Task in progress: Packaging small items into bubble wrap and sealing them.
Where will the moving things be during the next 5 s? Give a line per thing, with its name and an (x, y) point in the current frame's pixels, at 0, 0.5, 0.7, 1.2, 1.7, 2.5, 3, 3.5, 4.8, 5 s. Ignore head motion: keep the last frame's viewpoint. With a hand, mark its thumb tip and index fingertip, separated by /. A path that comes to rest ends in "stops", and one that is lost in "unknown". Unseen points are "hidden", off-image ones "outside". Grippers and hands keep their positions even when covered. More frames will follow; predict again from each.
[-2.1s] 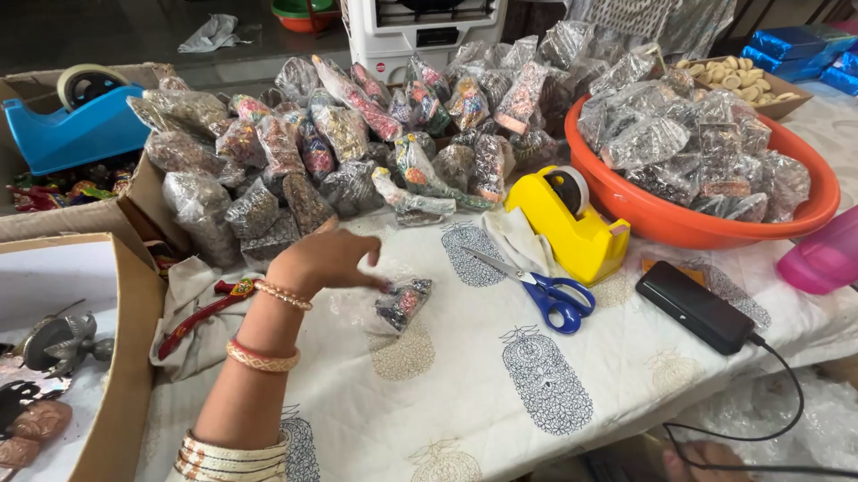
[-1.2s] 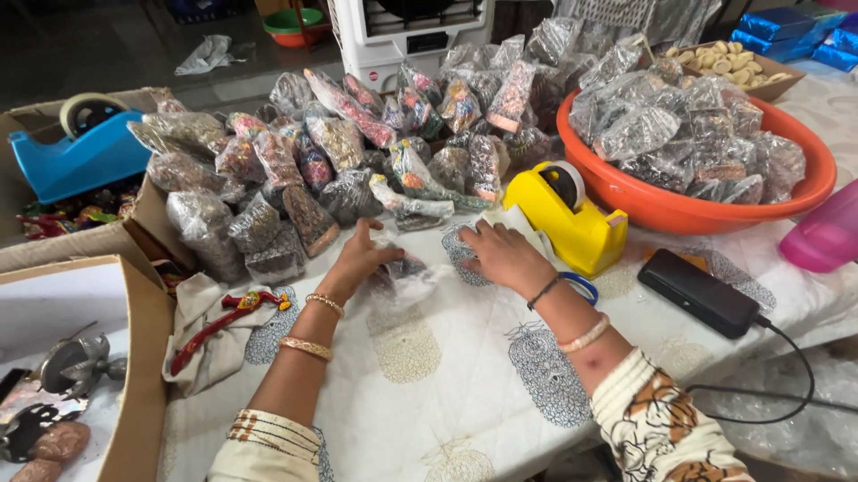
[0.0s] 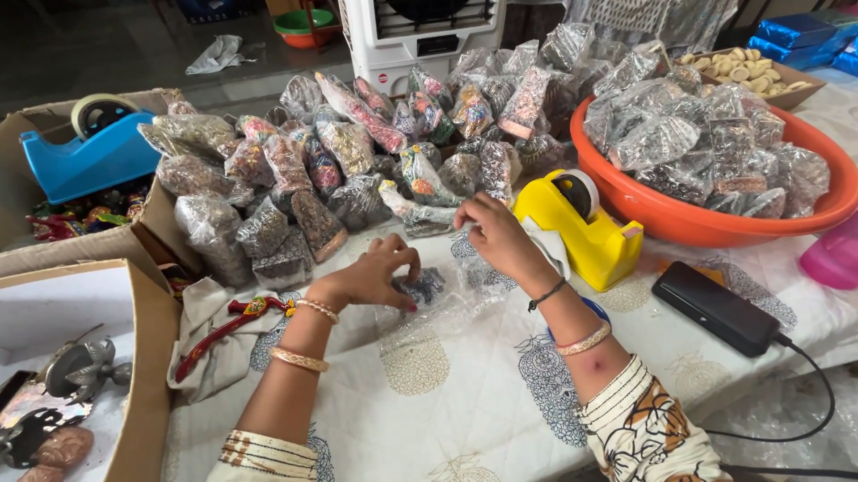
small black painted animal figurine: (421, 285) (415, 279) (420, 285) (407, 286) (436, 255) (417, 276) (416, 278) (418, 279) (428, 280) (428, 280)
clear bubble wrap sheet: (440, 288) (427, 288) (424, 291) (405, 293) (421, 290) (415, 294) (411, 289) (413, 278) (435, 286) (436, 286)
left hand: (414, 310)/(412, 282) (419, 303)/(414, 271) (417, 289)/(413, 270) (363, 227)/(358, 217) (395, 316)/(402, 249) (377, 319)/(396, 260) (373, 253)/(375, 236) (392, 257)/(393, 247) (425, 307)/(430, 290) (426, 309)/(431, 293)
right hand: (466, 233)/(461, 224) (445, 271)/(442, 258) (441, 256)/(438, 248) (415, 296)/(413, 262) (447, 260)/(445, 240) (430, 280)/(426, 259) (430, 280)/(425, 261) (428, 254)/(429, 205) (454, 299)/(455, 284) (451, 298)/(456, 274)

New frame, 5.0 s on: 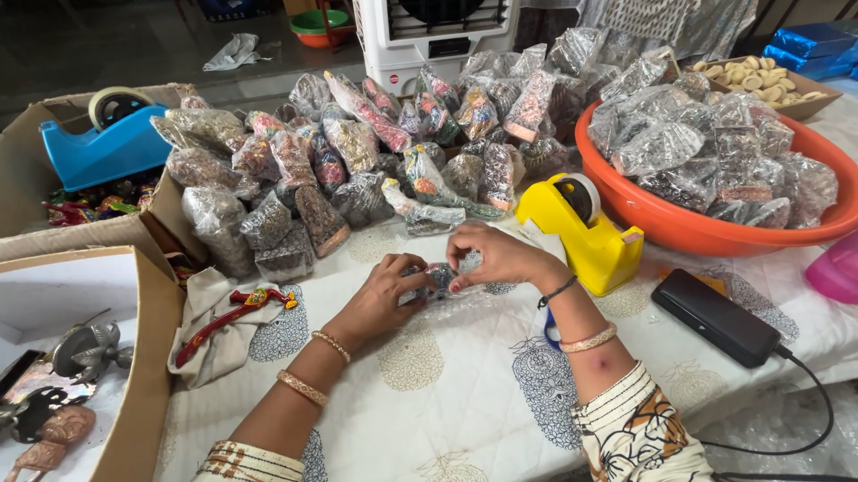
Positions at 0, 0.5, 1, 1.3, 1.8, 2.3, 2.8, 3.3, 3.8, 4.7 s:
clear bubble wrap sheet: (440, 287) (427, 294) (429, 290) (425, 295) (428, 295) (430, 291) (429, 293) (416, 302) stops
left hand: (429, 309)/(434, 293) (425, 306)/(432, 287) (425, 293)/(417, 283) (421, 287)/(413, 279) (433, 296)/(424, 272) (428, 291)/(417, 279) (424, 292)/(408, 279) (424, 292)/(408, 279) (426, 292)/(417, 279) (431, 299)/(418, 270)
right hand: (454, 299)/(460, 275) (441, 286)/(444, 275) (436, 275)/(431, 252) (437, 280)/(433, 266) (441, 288)/(434, 270) (457, 284)/(442, 264) (457, 298)/(439, 272) (437, 282)/(430, 267) (430, 288)/(429, 266) (437, 296)/(425, 276)

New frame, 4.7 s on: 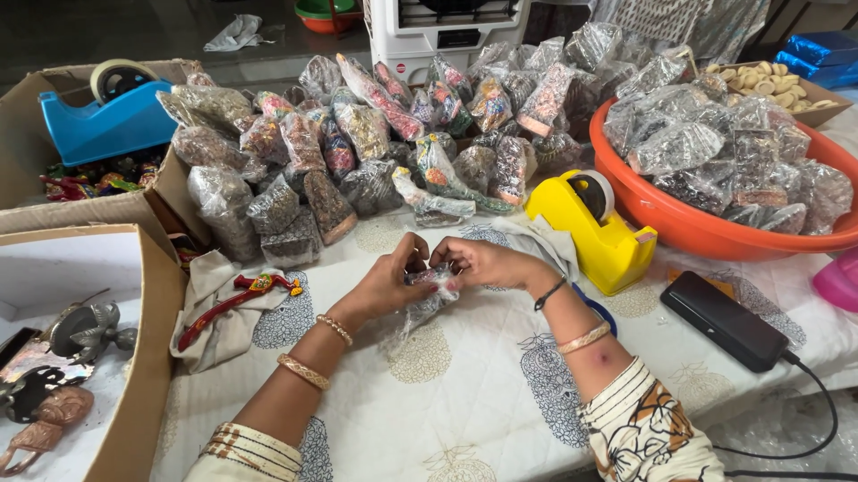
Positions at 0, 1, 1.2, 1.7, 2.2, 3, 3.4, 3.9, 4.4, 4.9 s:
small black painted animal figurine: (428, 281) (431, 283) (429, 280) (437, 273) (437, 273) (443, 273) (441, 277) (437, 279) stops
clear bubble wrap sheet: (425, 295) (424, 292) (424, 288) (438, 276) (439, 276) (444, 275) (443, 280) (439, 282) stops
left hand: (438, 290)/(426, 261) (417, 276)/(406, 257) (404, 280)/(401, 263) (423, 292)/(408, 269) (414, 278)/(414, 259) (425, 285)/(431, 275) (430, 285)/(429, 270) (428, 271)/(424, 256) (401, 271)/(395, 261) (421, 273)/(420, 267)
right hand: (444, 288)/(432, 268) (450, 282)/(439, 262) (450, 277)/(437, 268) (455, 270)/(441, 260) (459, 271)/(446, 265) (459, 268)/(436, 265) (449, 272)/(434, 245) (440, 270)/(430, 259) (433, 278)/(427, 260) (433, 279)/(428, 257)

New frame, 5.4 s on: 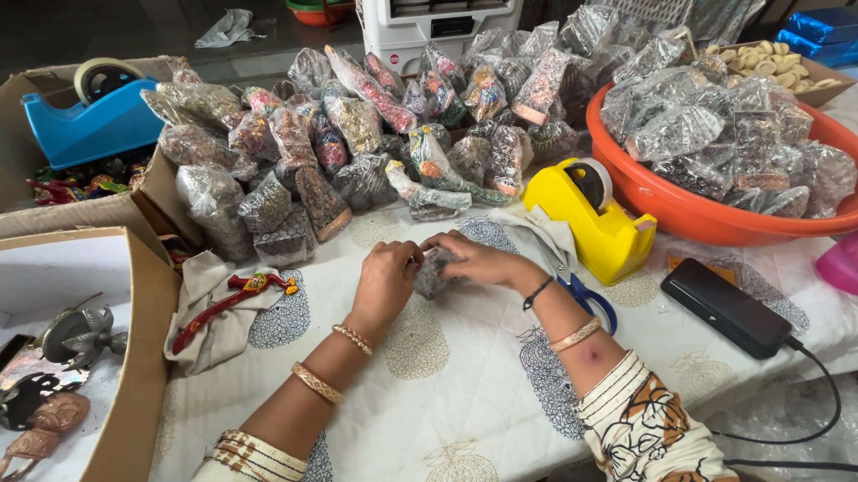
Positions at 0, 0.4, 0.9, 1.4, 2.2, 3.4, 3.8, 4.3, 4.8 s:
clear bubble wrap sheet: (432, 273) (441, 272) (446, 280) (444, 283) (446, 285) (442, 283) (444, 277) stops
left hand: (416, 265)/(418, 259) (432, 281)/(429, 264) (433, 279)/(438, 267) (434, 278)/(439, 271) (439, 276)/(433, 243) (447, 280)/(431, 262) (447, 282)/(432, 257) (448, 279)/(436, 244) (446, 274)/(434, 254)
right hand: (442, 276)/(423, 247) (450, 263)/(452, 239) (455, 271)/(453, 255) (456, 270)/(451, 264) (451, 273)/(448, 265) (455, 273)/(440, 255) (450, 275)/(438, 245) (451, 273)/(447, 239) (449, 275)/(445, 244)

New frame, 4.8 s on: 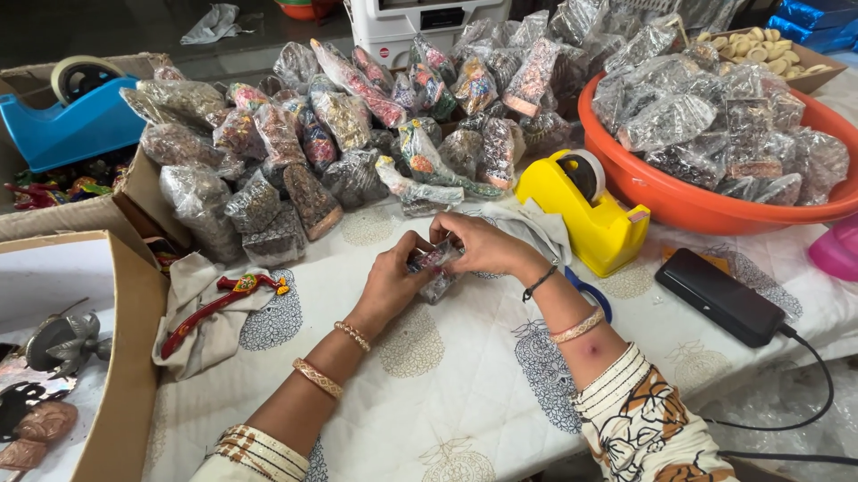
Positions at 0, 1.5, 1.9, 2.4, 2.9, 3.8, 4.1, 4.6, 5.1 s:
left hand: (438, 271)/(426, 252) (434, 275)/(420, 261) (433, 274)/(418, 259) (431, 273)/(417, 260) (435, 275)/(428, 257) (426, 277)/(431, 268) (426, 279)/(430, 269) (431, 281)/(427, 252) (436, 279)/(427, 256)
right hand: (442, 272)/(437, 241) (431, 259)/(428, 232) (480, 201)/(481, 194) (548, 215)/(547, 208) (449, 274)/(442, 259) (445, 270)/(441, 262) (445, 274)/(442, 265) (439, 279)/(439, 269) (440, 274)/(437, 258)

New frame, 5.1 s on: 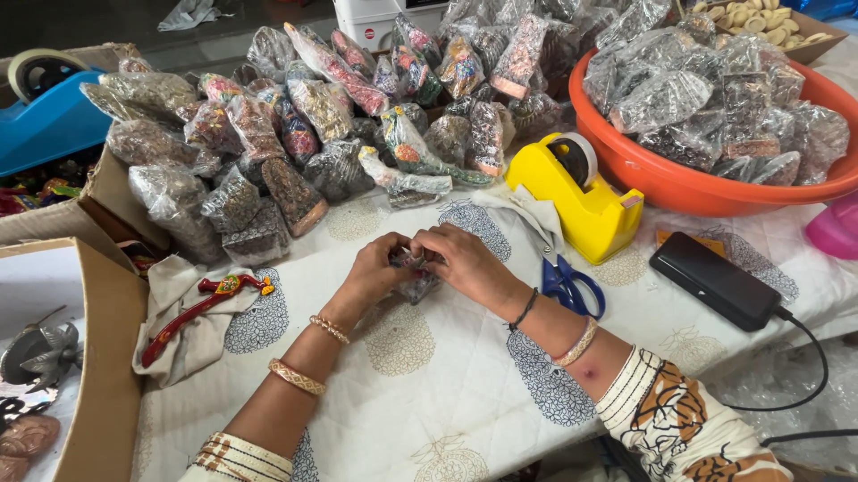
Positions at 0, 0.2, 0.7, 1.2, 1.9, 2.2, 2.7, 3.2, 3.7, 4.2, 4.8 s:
strip of clear tape: hidden hidden hidden hidden hidden hidden hidden (610, 182) (621, 183) (640, 204) (635, 223)
right hand: (425, 270)/(421, 253) (428, 272)/(417, 256) (426, 284)/(407, 260) (433, 258)/(431, 241) (428, 265)/(435, 235) (440, 262)/(443, 222) (626, 180)/(636, 181) (616, 186)/(630, 183) (635, 188)/(649, 176) (642, 209)/(653, 205) (630, 228)/(632, 230)

